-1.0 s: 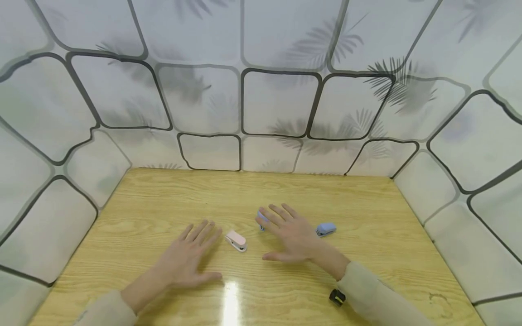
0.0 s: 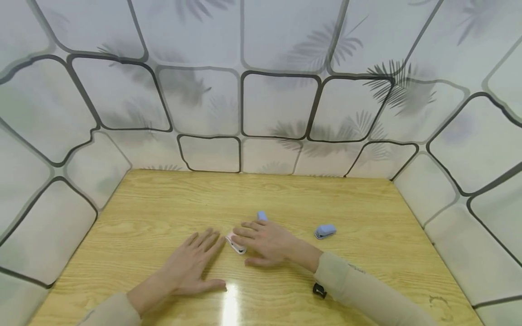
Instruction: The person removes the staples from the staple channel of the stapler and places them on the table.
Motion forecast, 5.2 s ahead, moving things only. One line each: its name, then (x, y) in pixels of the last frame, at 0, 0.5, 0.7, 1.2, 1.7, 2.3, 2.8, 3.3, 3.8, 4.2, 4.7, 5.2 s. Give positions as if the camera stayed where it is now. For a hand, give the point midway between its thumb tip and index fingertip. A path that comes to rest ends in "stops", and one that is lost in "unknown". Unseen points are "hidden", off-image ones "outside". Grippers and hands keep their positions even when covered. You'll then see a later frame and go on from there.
pink mini stapler: (236, 243) (238, 243) (237, 244) (234, 245) (232, 246) (218, 244) (212, 242) (213, 242) (212, 242) (213, 242) (214, 242) (216, 238)
right hand: (238, 249) (240, 246) (238, 246) (234, 247) (232, 244) (220, 243) (214, 242) (214, 242) (215, 240) (214, 235) (218, 231) (223, 227)

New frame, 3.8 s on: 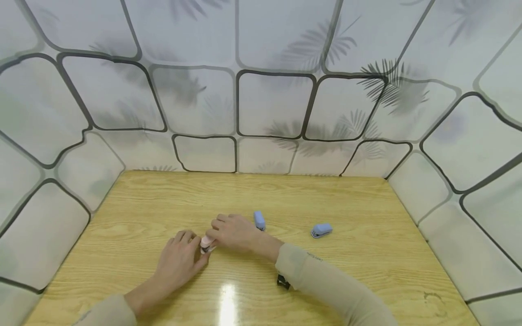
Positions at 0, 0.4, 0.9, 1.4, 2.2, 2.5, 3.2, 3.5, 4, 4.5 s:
right hand: (211, 240) (210, 235) (214, 232) (219, 227) (225, 222) (226, 222) (227, 223) (224, 231) (212, 244) (210, 242)

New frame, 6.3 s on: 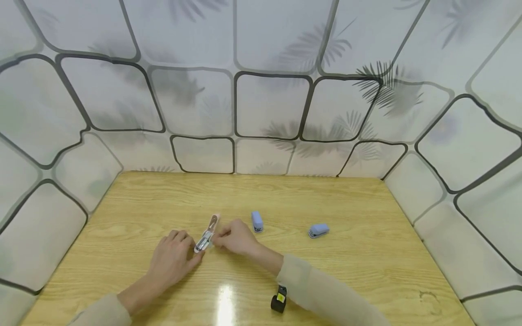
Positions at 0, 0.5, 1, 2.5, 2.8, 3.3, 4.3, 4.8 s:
blue mini stapler: (257, 221) (257, 221) (257, 221) (257, 220) (259, 222) (263, 228) (256, 240) (250, 245)
silver strip of staples: (210, 244) (211, 255) (209, 257) (209, 257) (209, 257) (209, 257) hidden hidden
left hand: (199, 250) (197, 249) (197, 249) (197, 249) (197, 249) (197, 250) (227, 252) (240, 254)
right hand: (214, 242) (213, 253) (212, 252) (254, 224) (256, 225) (261, 229) (256, 242) (251, 245)

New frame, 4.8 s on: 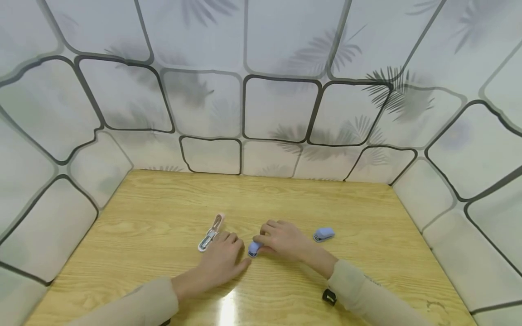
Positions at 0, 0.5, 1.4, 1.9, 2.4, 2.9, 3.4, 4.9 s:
right hand: (256, 246) (255, 247) (255, 246) (256, 246) (256, 246) (255, 245) (259, 238) (271, 227)

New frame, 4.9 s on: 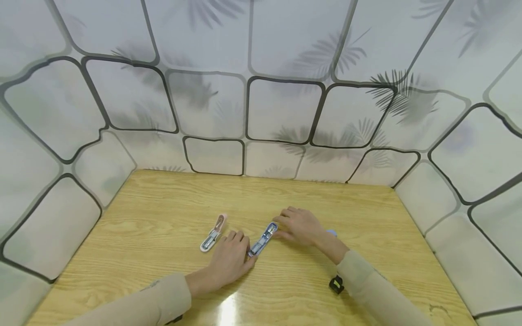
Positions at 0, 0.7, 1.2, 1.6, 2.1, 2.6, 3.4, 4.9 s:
silver strip of staples: (256, 248) (256, 248) (256, 248) (256, 248) (255, 250) (255, 250) (261, 246) (263, 259)
right hand: (273, 228) (274, 234) (266, 242) (260, 246) (257, 247) (256, 248) (263, 244) (266, 253)

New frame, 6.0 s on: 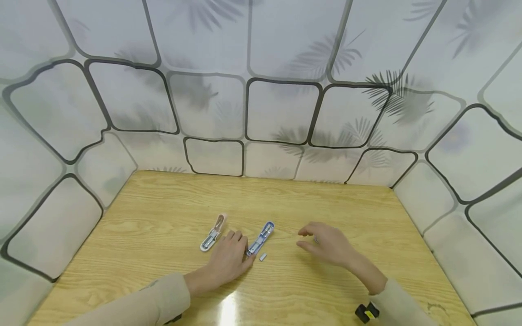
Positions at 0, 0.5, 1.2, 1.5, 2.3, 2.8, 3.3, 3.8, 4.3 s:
blue mini stapler: (325, 236) (325, 236) (326, 236) (325, 237) (311, 246) (305, 252) (303, 255) stops
left hand: (249, 255) (249, 255) (249, 255) (249, 254) (275, 257) (287, 264) (291, 263) (293, 261) (294, 260)
right hand: (298, 239) (314, 234) (326, 236) (326, 236) (313, 244) (308, 249) (305, 252) (304, 253) (301, 254)

